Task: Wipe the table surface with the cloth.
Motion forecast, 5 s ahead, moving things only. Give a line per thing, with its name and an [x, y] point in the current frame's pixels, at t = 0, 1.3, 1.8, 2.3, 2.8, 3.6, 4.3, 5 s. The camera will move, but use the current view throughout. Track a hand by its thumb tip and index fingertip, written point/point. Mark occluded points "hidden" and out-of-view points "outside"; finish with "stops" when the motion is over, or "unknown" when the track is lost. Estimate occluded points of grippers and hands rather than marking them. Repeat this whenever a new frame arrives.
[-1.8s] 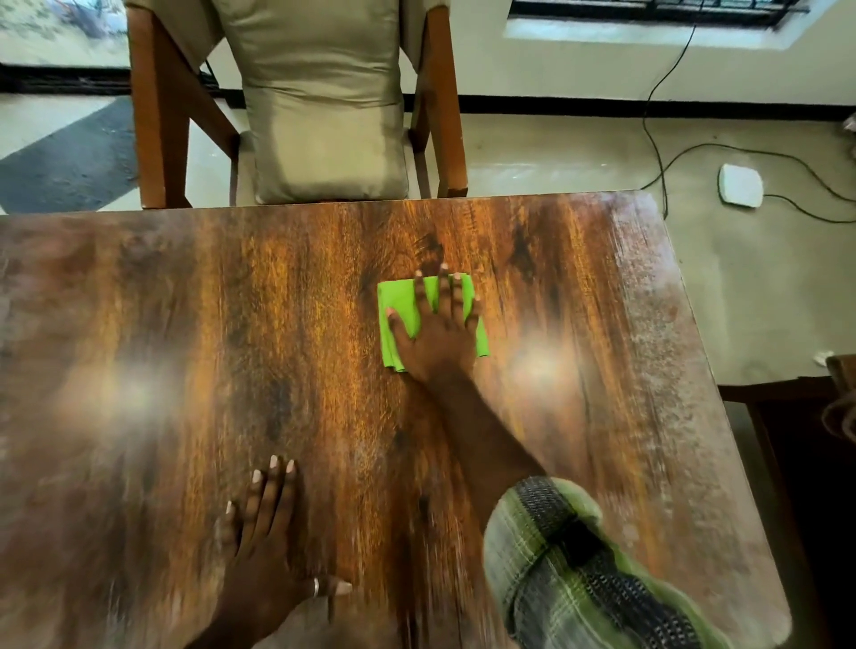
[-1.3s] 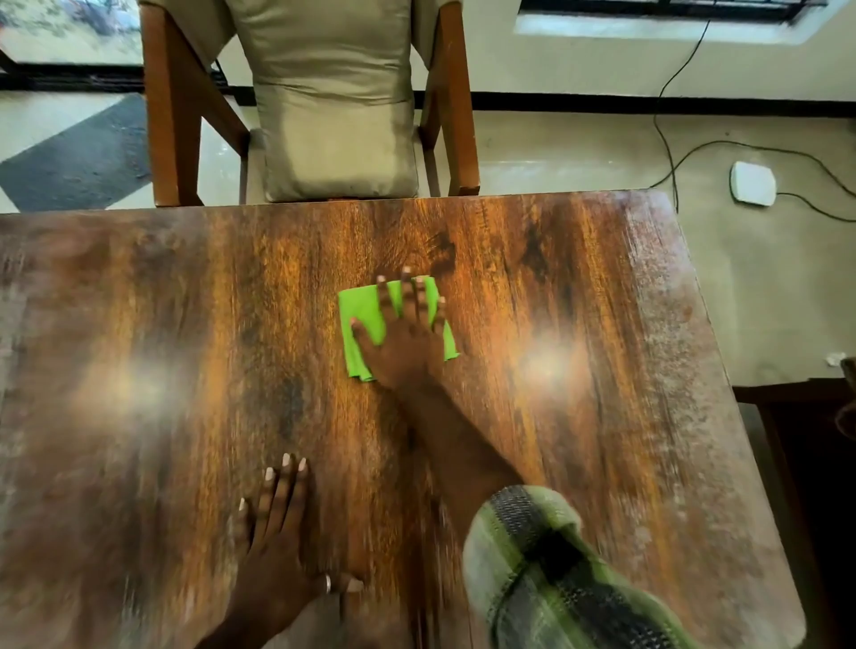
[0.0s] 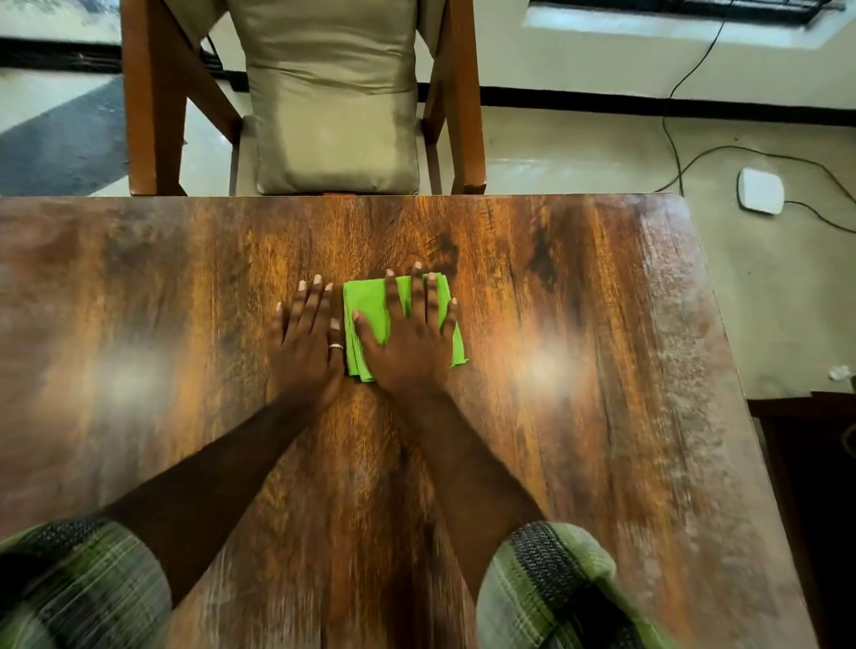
green folded cloth: [403, 327] [510, 234] [351, 237] [528, 228] [460, 231] [515, 231] [563, 295] [345, 303]
left hand: [331, 326]/[324, 289] [328, 324]/[323, 288] [327, 331]/[322, 294] [326, 324]/[323, 287] [327, 326]/[322, 288] [326, 322]/[321, 287] [324, 323]/[319, 289] [310, 314]/[294, 282]
right hand: [361, 316]/[394, 275] [473, 219]/[503, 187] [310, 232]/[340, 195] [493, 214]/[523, 183] [421, 216]/[454, 182] [481, 218]/[505, 184] [531, 281]/[561, 247] [319, 302]/[335, 256]

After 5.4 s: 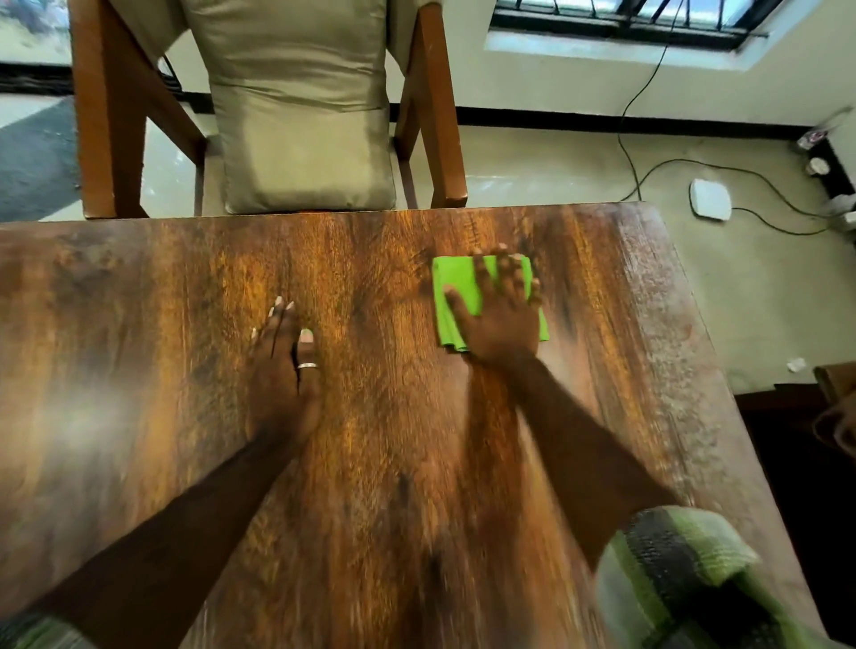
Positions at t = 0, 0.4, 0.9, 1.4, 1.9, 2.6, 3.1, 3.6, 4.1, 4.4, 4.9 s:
green folded cloth: [488, 302] [575, 301] [357, 349] [536, 311] [598, 359] [392, 385] [512, 379] [541, 379] [361, 413] [521, 368] [573, 376]
left hand: [301, 336]/[289, 305] [303, 336]/[293, 306] [297, 336]/[286, 303] [297, 356]/[287, 319] [288, 434]/[262, 388] [282, 433]/[261, 389] [280, 434]/[262, 390] [281, 431]/[264, 388] [266, 432]/[260, 392] [270, 431]/[260, 391] [274, 435]/[259, 390]
right hand: [453, 289]/[483, 253] [541, 283]/[572, 253] [313, 350]/[338, 296] [502, 301]/[528, 262] [564, 347]/[589, 308] [346, 383]/[378, 331] [475, 370]/[506, 325] [503, 368]/[534, 326] [316, 419]/[342, 358] [484, 362]/[513, 317] [537, 364]/[566, 325]

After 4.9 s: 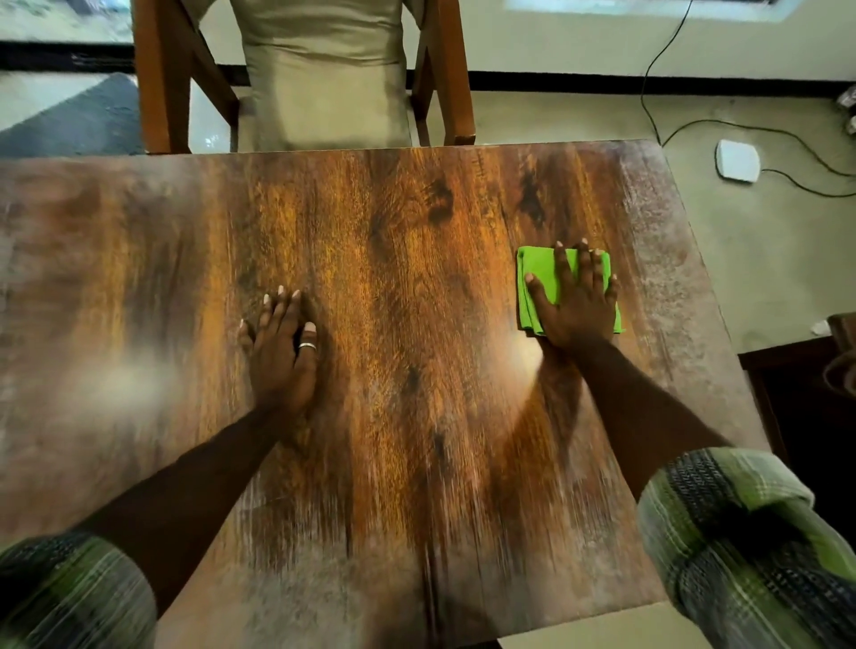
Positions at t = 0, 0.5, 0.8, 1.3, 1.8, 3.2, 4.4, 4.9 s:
green folded cloth: [567, 290] [560, 353] [428, 358] [455, 353] [555, 347] [595, 413] [583, 403] [393, 456]
left hand: [304, 326]/[292, 293] [352, 410]/[302, 337] [359, 448]/[305, 340] [362, 447]/[304, 338] [361, 444]/[303, 336] [363, 533]/[307, 429] stops
right hand: [533, 278]/[563, 246] [525, 339]/[557, 302] [387, 347]/[425, 306] [421, 345]/[453, 303] [518, 334]/[550, 300] [560, 402]/[589, 362] [547, 390]/[578, 352] [349, 454]/[384, 400]

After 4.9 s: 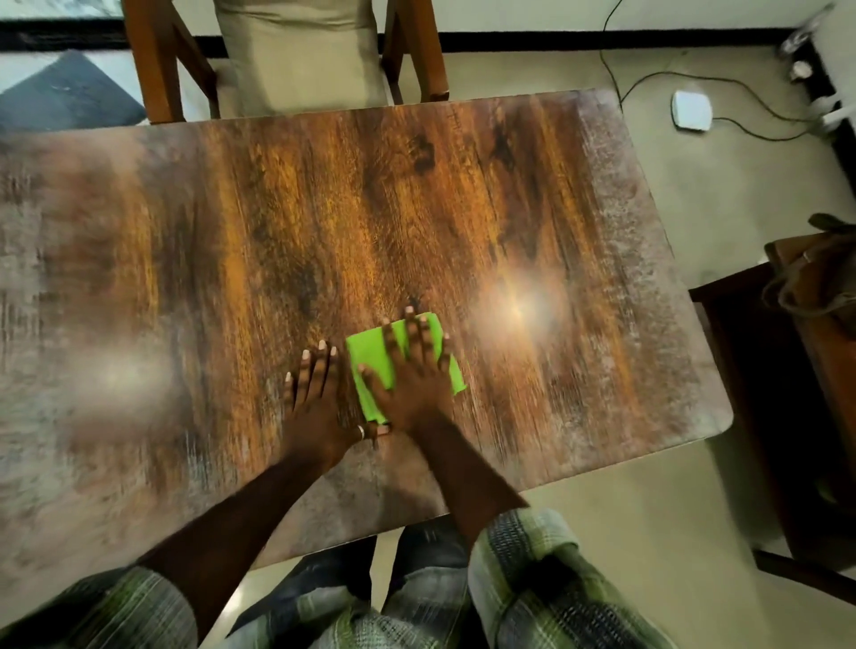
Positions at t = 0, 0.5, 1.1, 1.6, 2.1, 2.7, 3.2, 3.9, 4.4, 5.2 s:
green folded cloth: [404, 367] [527, 332] [566, 386] [416, 428] [553, 386] [599, 428] [491, 452] [579, 423] [584, 421] [409, 464]
left hand: [383, 427]/[330, 352] [397, 433]/[331, 364] [417, 509]/[358, 426] [407, 503]/[354, 427] [416, 512]/[353, 426] [417, 527]/[353, 428] [423, 534]/[357, 428] [419, 532]/[354, 430] [419, 533]/[358, 431] [242, 568]/[195, 455]
right hand: [367, 367]/[391, 324] [496, 325]/[520, 289] [533, 381]/[555, 342] [377, 427]/[404, 380] [520, 381]/[544, 341] [567, 423]/[586, 382] [459, 446]/[488, 403] [548, 420]/[566, 378] [554, 412]/[580, 377] [370, 462]/[406, 415]

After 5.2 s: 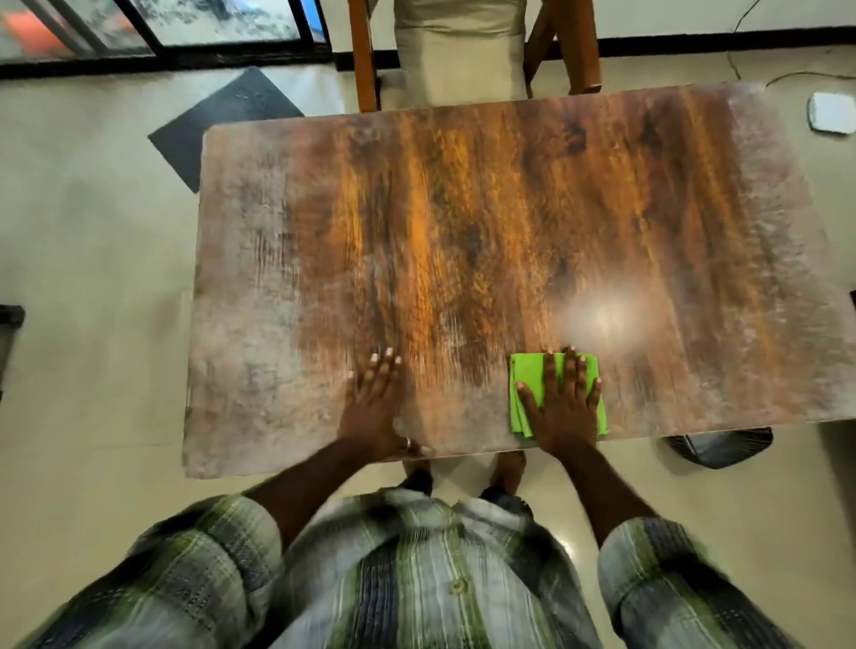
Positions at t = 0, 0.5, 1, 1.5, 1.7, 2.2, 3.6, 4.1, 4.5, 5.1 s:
green folded cloth: [556, 395] [554, 396] [542, 395] [400, 393] [442, 391] [542, 394] [544, 345] [518, 313] [374, 329] [540, 314]
left hand: [428, 448]/[393, 359] [388, 457]/[349, 362] [388, 457]/[349, 365] [383, 447]/[347, 370] [386, 456]/[351, 365] [383, 468]/[352, 367] [371, 410]/[329, 327] [368, 396]/[326, 314] stops
right hand: [524, 388]/[553, 356] [524, 389]/[557, 357] [510, 388]/[544, 360] [372, 389]/[396, 356] [417, 386]/[439, 354] [517, 385]/[546, 360] [519, 338]/[547, 309] [491, 307]/[520, 281] [343, 329]/[370, 296] [515, 307]/[546, 280]

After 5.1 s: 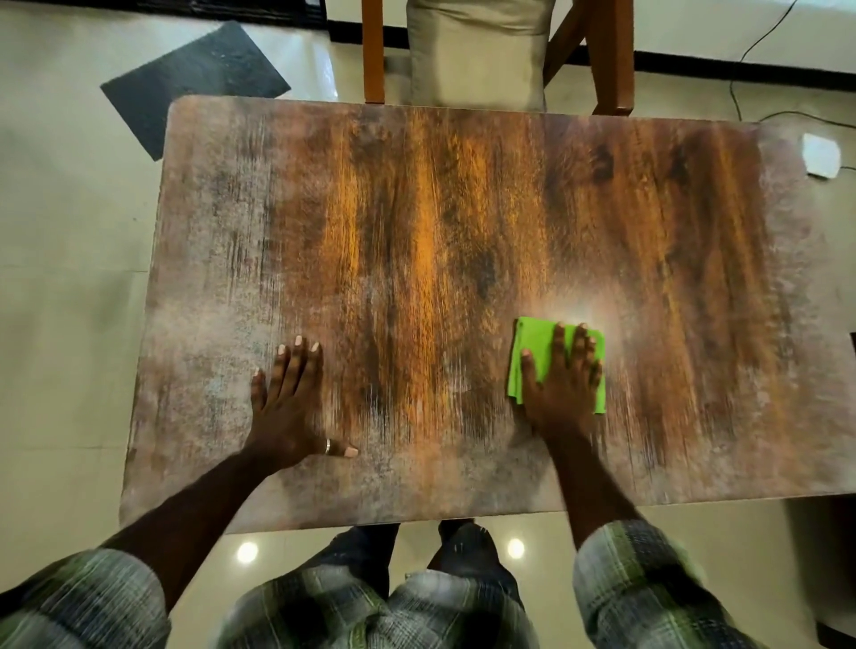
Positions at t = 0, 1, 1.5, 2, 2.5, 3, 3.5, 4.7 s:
green folded cloth: [556, 364] [409, 372] [553, 370] [554, 318] [393, 309] [495, 301] [505, 305] [558, 293]
left hand: [360, 454]/[310, 349] [359, 453]/[311, 351] [361, 456]/[312, 350] [367, 395]/[315, 296] [362, 377]/[319, 285] stops
right hand: [530, 354]/[566, 325] [378, 370]/[406, 330] [527, 362]/[561, 333] [527, 311]/[557, 283] [358, 307]/[388, 270] [464, 295]/[499, 265] [475, 297]/[509, 270] [529, 287]/[559, 258]

